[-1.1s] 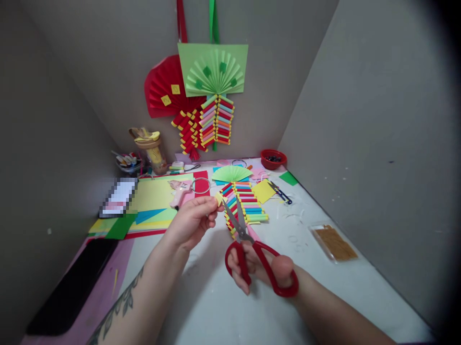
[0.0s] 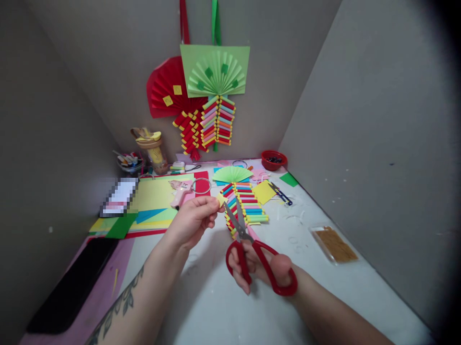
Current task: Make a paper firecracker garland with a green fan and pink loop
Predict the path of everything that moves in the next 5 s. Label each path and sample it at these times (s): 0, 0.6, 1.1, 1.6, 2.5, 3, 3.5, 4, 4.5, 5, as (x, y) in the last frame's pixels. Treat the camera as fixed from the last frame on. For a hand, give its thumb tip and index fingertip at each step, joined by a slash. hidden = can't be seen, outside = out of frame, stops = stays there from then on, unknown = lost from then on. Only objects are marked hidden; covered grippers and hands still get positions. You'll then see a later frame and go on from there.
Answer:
red-handled scissors: (249, 241) (253, 238) (261, 238) (254, 241) (253, 241) (291, 213) (285, 218) (279, 220) (287, 216) (260, 244)
small yellow paper piece: (220, 200) (230, 208) (223, 200) (224, 199) (230, 208) (244, 223) (253, 227) (250, 226) (253, 222) (222, 196)
left hand: (223, 202)/(219, 211) (232, 209)/(228, 217) (227, 202)/(220, 213) (228, 202)/(222, 212) (234, 208)/(228, 216) (244, 222)/(240, 231) (251, 228)/(249, 231) (247, 230)/(246, 236) (249, 224)/(246, 232) (227, 203)/(216, 209)
right hand: (290, 260)/(240, 265) (291, 256)/(247, 264) (309, 255)/(249, 259) (297, 262)/(246, 273) (294, 262)/(247, 270) (266, 225)/(270, 223) (257, 227)/(264, 226) (253, 225)/(259, 223) (260, 222)/(263, 224) (305, 264)/(249, 270)

